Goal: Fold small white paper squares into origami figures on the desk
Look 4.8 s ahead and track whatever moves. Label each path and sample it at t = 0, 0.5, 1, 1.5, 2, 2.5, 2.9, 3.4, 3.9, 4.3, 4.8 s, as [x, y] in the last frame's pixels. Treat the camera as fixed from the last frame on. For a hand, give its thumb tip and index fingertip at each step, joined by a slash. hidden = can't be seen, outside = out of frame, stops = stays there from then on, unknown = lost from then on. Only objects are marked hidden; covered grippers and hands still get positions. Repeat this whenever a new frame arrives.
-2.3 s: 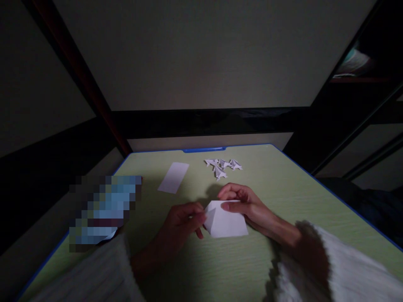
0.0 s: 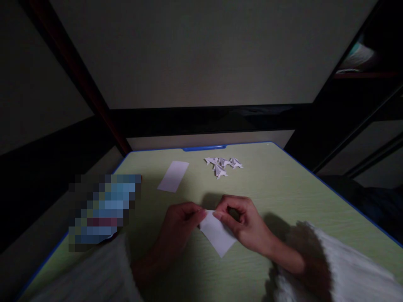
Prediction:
white paper being folded into origami: [218, 232] [213, 233] [215, 223] [222, 249] [221, 257] [232, 210] [213, 221] [212, 223] [212, 218] [208, 219] [208, 211]
left hand: [206, 212]/[204, 223] [205, 207]/[196, 225] [203, 208]/[195, 225] [213, 223]/[204, 239] [208, 221]/[200, 235] [203, 216]/[197, 229] [201, 206]/[194, 216] [208, 215]/[203, 224] [207, 210]/[205, 225] [201, 203]/[202, 212] [200, 206]/[200, 202]
right hand: [213, 212]/[218, 222] [212, 211]/[217, 221] [216, 203]/[221, 210] [212, 215]/[220, 226] [210, 220]/[217, 234] [228, 189]/[233, 200] [210, 210]/[224, 213] [212, 211]/[217, 202] [214, 205]/[214, 206] [217, 216]/[201, 206] [215, 200]/[216, 220]

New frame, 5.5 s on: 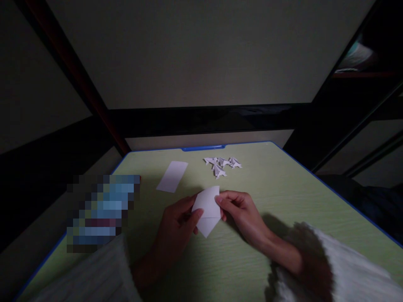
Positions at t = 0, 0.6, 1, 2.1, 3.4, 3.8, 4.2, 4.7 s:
white paper being folded into origami: [207, 211] [205, 212] [208, 213] [207, 213] [211, 226] [210, 227] [211, 229] [214, 236]
left hand: [203, 210]/[205, 198] [196, 208]/[209, 199] [200, 211]/[211, 199] [208, 207]/[208, 218] [213, 217]/[212, 230] [213, 218]/[212, 231] [213, 219]/[211, 233] [214, 215]/[209, 232]
right hand: [215, 197]/[219, 212] [215, 203]/[218, 214] [214, 202]/[216, 211] [211, 204]/[215, 211] [213, 203]/[214, 209] [214, 202]/[214, 208] [215, 202]/[213, 208] [208, 205]/[210, 212]

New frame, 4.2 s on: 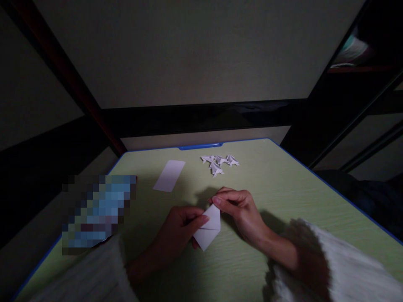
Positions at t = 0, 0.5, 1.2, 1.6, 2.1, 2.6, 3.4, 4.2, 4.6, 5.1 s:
white paper being folded into origami: [208, 227] [212, 234] [202, 222] [200, 221] [194, 214] [195, 213] [198, 215] [199, 224] [206, 239] [205, 237]
left hand: [210, 218]/[209, 231] [212, 213]/[206, 230] [203, 205]/[202, 218] [201, 205]/[197, 220] [195, 200]/[194, 209] [195, 201]/[195, 209] [202, 205]/[200, 214] [205, 212]/[199, 223] [211, 226]/[199, 235] [212, 225]/[197, 235]
right hand: [212, 200]/[210, 206] [205, 203]/[207, 210] [206, 201]/[208, 207] [206, 204]/[208, 209] [201, 217]/[209, 206] [200, 212]/[205, 210] [203, 210]/[207, 214] [198, 215]/[209, 223] [202, 215]/[211, 227] [210, 192]/[215, 220]

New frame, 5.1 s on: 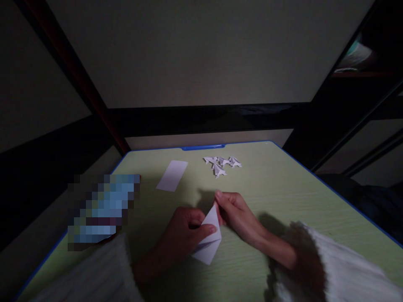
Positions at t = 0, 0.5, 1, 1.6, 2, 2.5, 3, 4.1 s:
white paper being folded into origami: [208, 237] [209, 238] [212, 229] [214, 227] [220, 217] [218, 214] [207, 215] [199, 222]
left hand: [215, 226]/[201, 235] [215, 225]/[203, 234] [213, 213]/[206, 227] [208, 212]/[204, 225] [209, 214]/[208, 224] [207, 208]/[210, 216] [201, 206]/[198, 214] [197, 202]/[193, 208]
right hand: [214, 193]/[218, 220] [211, 201]/[220, 222] [209, 204]/[219, 221] [215, 198]/[223, 217] [225, 190]/[228, 208] [227, 189]/[230, 207] [211, 204]/[212, 211] [209, 219]/[199, 223]

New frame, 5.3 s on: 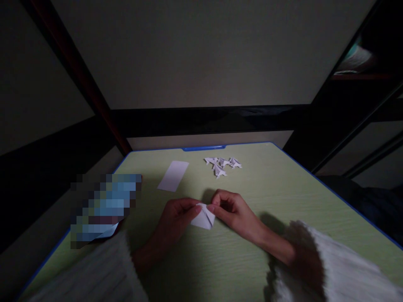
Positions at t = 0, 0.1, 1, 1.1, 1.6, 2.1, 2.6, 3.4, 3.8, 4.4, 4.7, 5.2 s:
white paper being folded into origami: [203, 216] [203, 217] [205, 216] [205, 216] [205, 219] [203, 216] [207, 212] [208, 212] [211, 228] [204, 222] [198, 208] [215, 232]
left hand: [202, 208]/[206, 210] [202, 208]/[206, 211] [205, 210]/[211, 213] [205, 210]/[211, 213] [204, 208]/[207, 217] [199, 207]/[202, 214] [201, 207]/[202, 218] [203, 206]/[202, 219] [211, 217]/[206, 231] [202, 208]/[194, 219] [194, 199]/[188, 210] [207, 216]/[200, 234]
right hand: [208, 206]/[216, 213] [207, 206]/[216, 213] [207, 205]/[215, 213] [207, 205]/[216, 213] [207, 207]/[215, 215] [205, 212]/[214, 216] [210, 202]/[213, 208] [210, 200]/[219, 218] [208, 209]/[215, 223] [209, 210]/[216, 221] [213, 200]/[217, 210] [212, 214]/[222, 224]

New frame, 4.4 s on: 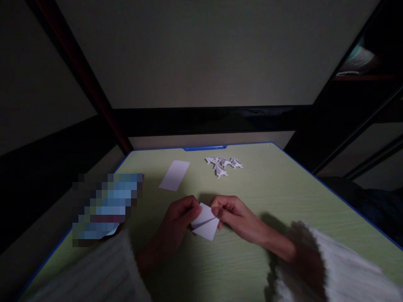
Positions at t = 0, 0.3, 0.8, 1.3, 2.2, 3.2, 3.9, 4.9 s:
white paper being folded into origami: [205, 221] [199, 207] [216, 232] [215, 215] [206, 218] [209, 212] [202, 200] [203, 196]
left hand: [203, 207]/[195, 218] [195, 199]/[190, 209] [208, 216]/[201, 233] [200, 202]/[200, 217] [203, 210]/[200, 217] [205, 204]/[200, 216] [197, 196]/[198, 212] [196, 197]/[197, 217]
right hand: [211, 209]/[217, 221] [215, 200]/[218, 210] [214, 214]/[223, 224] [219, 201]/[225, 210] [209, 214]/[212, 214] [210, 206]/[218, 217] [206, 214]/[214, 211] [213, 205]/[215, 201]

